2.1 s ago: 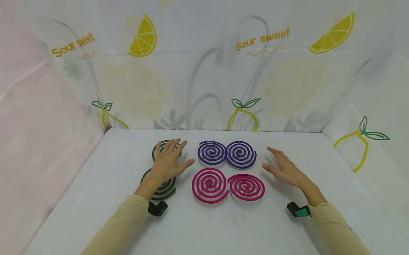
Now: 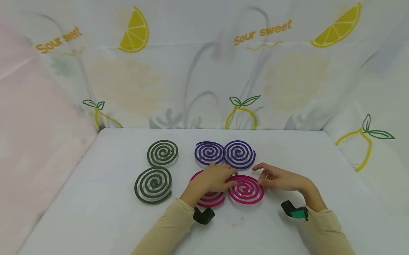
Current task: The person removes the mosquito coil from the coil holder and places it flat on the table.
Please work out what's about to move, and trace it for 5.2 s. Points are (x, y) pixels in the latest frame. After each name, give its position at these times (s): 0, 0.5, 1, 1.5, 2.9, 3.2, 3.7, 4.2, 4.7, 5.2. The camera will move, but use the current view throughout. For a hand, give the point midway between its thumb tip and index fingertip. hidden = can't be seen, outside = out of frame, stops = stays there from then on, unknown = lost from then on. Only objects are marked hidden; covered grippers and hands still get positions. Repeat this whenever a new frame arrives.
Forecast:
pink spiral mosquito coil: (245, 189) (245, 189) (246, 188) (246, 187) (252, 179) (254, 178) (250, 174) (256, 162) (257, 155) (260, 154)
left hand: (234, 180) (231, 178) (231, 175) (232, 173) (237, 166) (238, 165) (236, 161) (238, 152) (240, 146) (242, 145)
right hand: (253, 177) (250, 181) (249, 177) (248, 176) (256, 167) (258, 165) (259, 166) (266, 153) (267, 147) (270, 146)

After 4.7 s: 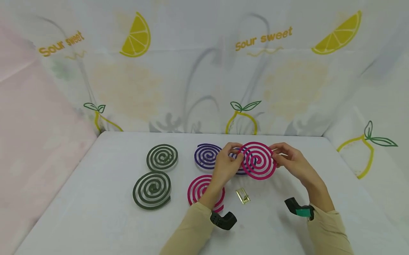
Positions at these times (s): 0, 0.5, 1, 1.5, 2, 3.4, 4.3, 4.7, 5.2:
pink spiral mosquito coil: (258, 161) (260, 160) (265, 158) (269, 161) (273, 164) (281, 175) (279, 181) stops
left hand: (240, 151) (243, 150) (247, 149) (251, 152) (256, 158) (266, 174) (265, 180) (264, 181) (263, 183)
right hand: (268, 152) (271, 151) (276, 151) (280, 153) (283, 155) (288, 167) (284, 174) stops

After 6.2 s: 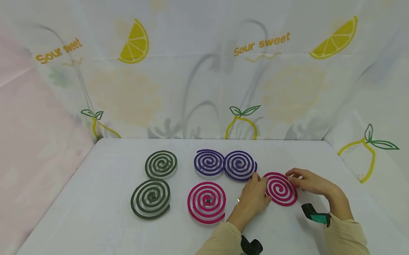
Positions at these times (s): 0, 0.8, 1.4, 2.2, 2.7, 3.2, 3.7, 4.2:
left hand: (266, 190) (267, 188) (269, 187) (264, 177) (254, 171) (248, 168) (244, 164) (242, 164)
right hand: (283, 180) (284, 178) (284, 174) (279, 169) (275, 168) (269, 167) (263, 166) (258, 165)

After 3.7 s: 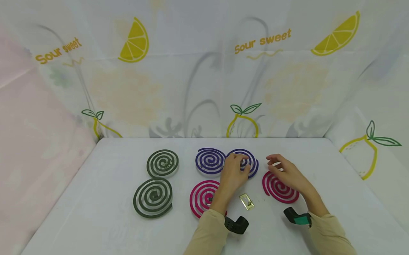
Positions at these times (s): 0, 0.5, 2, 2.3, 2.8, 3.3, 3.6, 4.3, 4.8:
left hand: (245, 162) (244, 163) (250, 164) (242, 158) (239, 161) (232, 161) (232, 161) (233, 160) (232, 156)

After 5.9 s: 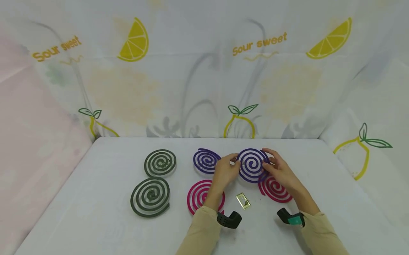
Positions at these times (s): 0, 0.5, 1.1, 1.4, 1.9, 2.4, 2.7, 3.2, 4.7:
purple spiral mosquito coil: (253, 165) (255, 166) (259, 166) (260, 167) (261, 167) (262, 167) (263, 168) (265, 170) (271, 177)
left hand: (236, 158) (237, 160) (240, 160) (241, 160) (242, 160) (243, 160) (244, 161) (247, 164) (253, 171)
right hand: (260, 157) (262, 156) (266, 156) (268, 156) (268, 155) (269, 156) (270, 157) (271, 158) (271, 163)

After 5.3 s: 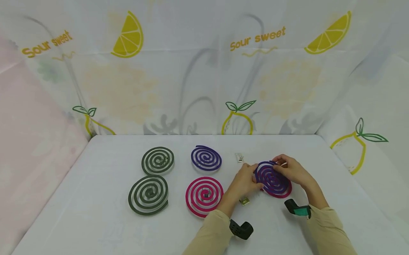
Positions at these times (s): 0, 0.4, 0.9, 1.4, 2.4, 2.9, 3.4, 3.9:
left hand: (257, 175) (258, 177) (260, 180) (260, 179) (260, 179) (262, 178) (258, 174) (246, 173)
right hand: (270, 165) (271, 166) (272, 168) (272, 167) (272, 166) (270, 160) (265, 159) (257, 162)

